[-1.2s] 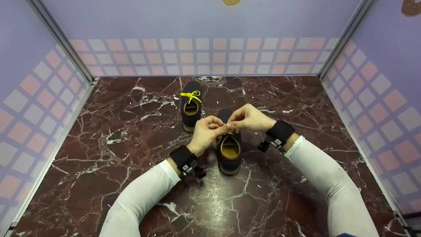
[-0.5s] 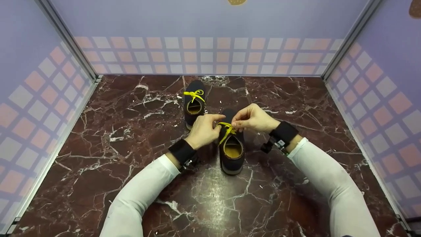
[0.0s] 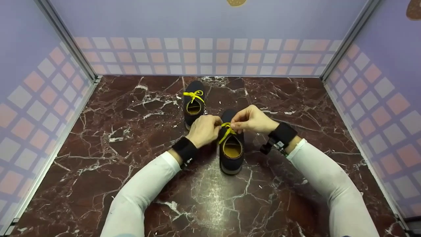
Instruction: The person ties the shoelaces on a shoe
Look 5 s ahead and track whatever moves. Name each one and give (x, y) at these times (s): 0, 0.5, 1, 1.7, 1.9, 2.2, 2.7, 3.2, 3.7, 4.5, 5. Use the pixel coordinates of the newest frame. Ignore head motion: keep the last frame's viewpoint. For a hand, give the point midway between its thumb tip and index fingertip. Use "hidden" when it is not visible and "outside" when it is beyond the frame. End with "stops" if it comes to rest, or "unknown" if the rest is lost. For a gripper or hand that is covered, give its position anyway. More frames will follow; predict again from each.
yellow shoelace: (228, 129) (228, 129) (229, 133) (239, 137) (239, 138) (239, 136) (235, 132) (232, 128) stops
left hand: (219, 123) (218, 125) (227, 130) (238, 132) (236, 134) (236, 139) (226, 124) (229, 124) stops

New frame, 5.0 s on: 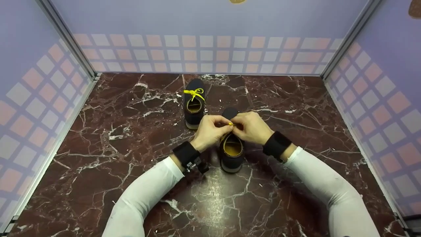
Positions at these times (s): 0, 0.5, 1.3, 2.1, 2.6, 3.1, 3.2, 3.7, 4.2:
left hand: (230, 124) (231, 124) (230, 128) (228, 129) (228, 123) (228, 121) (227, 121) (221, 125) (220, 128)
right hand: (229, 124) (233, 126) (234, 126) (237, 124) (232, 124) (233, 122) (232, 122) (237, 122) (243, 126)

